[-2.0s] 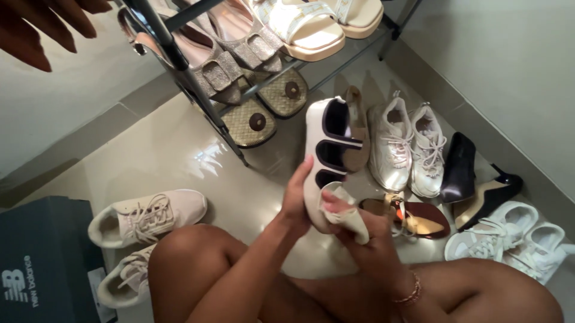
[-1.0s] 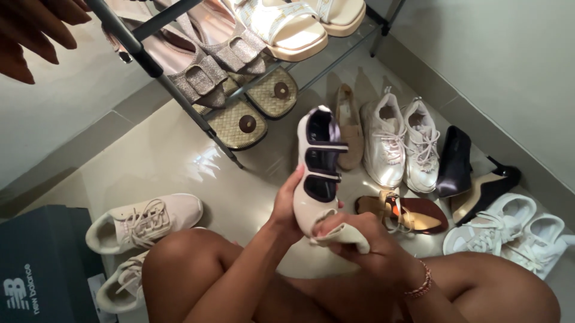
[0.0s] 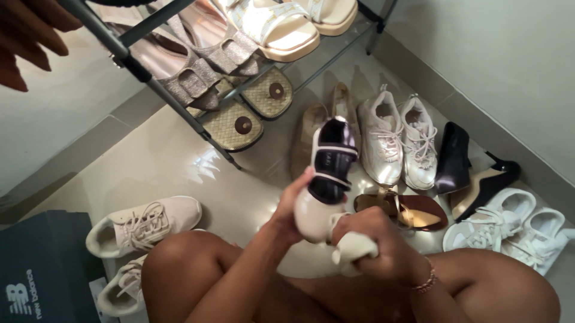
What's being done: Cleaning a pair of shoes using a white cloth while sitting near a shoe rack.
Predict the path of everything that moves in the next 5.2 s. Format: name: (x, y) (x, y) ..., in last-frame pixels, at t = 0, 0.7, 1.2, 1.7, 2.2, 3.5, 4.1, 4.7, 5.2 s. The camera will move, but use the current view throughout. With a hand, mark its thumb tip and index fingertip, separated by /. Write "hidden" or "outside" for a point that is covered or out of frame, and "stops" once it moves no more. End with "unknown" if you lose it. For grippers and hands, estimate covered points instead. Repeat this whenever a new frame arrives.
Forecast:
beige Mary Jane shoe with black trim: (326, 179) (288, 174) (303, 212) (299, 210) (318, 226) (337, 200) (368, 190) (339, 202) (343, 200)
white cleaning cloth: (352, 246) (336, 267) (371, 239) (347, 284) (363, 275) (375, 212) (374, 221) (369, 217) (399, 215)
left hand: (309, 168)/(338, 182) (266, 168)/(300, 165) (277, 189)/(328, 203) (279, 194)/(320, 204) (299, 212)/(342, 223) (334, 216)/(329, 181) (344, 214)/(341, 180) (323, 201)/(325, 180) (320, 193)/(322, 181)
right hand: (348, 259)/(341, 248) (337, 248)/(338, 231) (369, 237)/(376, 222) (347, 291)/(356, 273) (360, 262)/(367, 242) (365, 216)/(371, 189) (369, 223)/(363, 199) (373, 219)/(374, 200) (391, 216)/(391, 199)

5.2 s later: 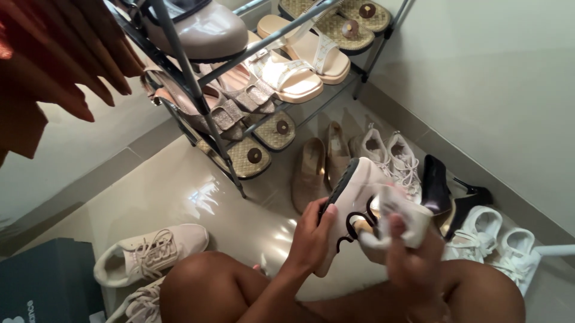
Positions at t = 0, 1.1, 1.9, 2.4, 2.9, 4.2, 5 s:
beige Mary Jane shoe with black trim: (349, 212) (340, 213) (337, 209) (328, 196) (319, 190) (313, 207) (316, 194)
white cleaning cloth: (397, 221) (426, 210) (395, 226) (319, 267) (326, 231) (355, 229) (349, 251)
left hand: (329, 206)/(329, 197) (326, 202)/(335, 208) (321, 197)/(330, 204) (310, 198)/(318, 198) (298, 191)/(315, 190) (306, 201)/(330, 190) (290, 194)/(314, 193)
right hand: (391, 222)/(390, 208) (426, 195)/(429, 184) (386, 217)/(380, 214) (324, 283)/(312, 250) (336, 259)/(319, 231) (358, 241)/(357, 226) (343, 262)/(349, 242)

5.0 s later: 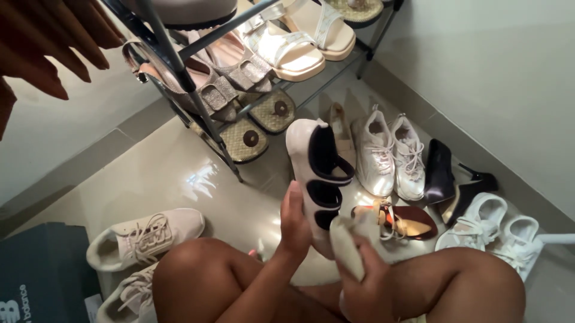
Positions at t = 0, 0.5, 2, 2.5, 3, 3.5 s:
beige Mary Jane shoe with black trim: (317, 185) (312, 196) (328, 230) (346, 251) (349, 239) (367, 238)
white cleaning cloth: (350, 244) (399, 230) (388, 221) (431, 207) (430, 230) (445, 224)
left hand: (290, 184)/(316, 183) (300, 184)/(331, 182) (317, 214)/(334, 214) (331, 224)/(345, 228) (335, 222)/(349, 233) (350, 222)/(362, 219)
right hand: (344, 255)/(350, 235) (392, 227)/(388, 219) (382, 229)/(379, 217) (415, 219)/(415, 206) (424, 253)/(425, 245) (420, 238)/(428, 221)

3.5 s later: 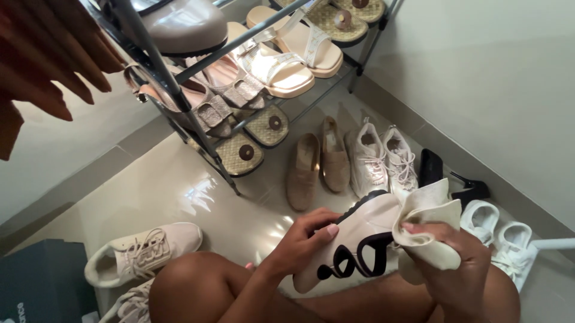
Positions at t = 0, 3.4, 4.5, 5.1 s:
beige Mary Jane shoe with black trim: (352, 244) (314, 209) (344, 242) (357, 237)
white cleaning cloth: (426, 226) (372, 255) (378, 249) (406, 259)
left hand: (335, 229)/(348, 225) (298, 225)/(303, 198) (322, 248)/(331, 221) (342, 261)/(340, 208)
right hand: (403, 241)/(410, 224) (426, 265)/(423, 249) (369, 252)/(361, 229) (391, 223)/(375, 238)

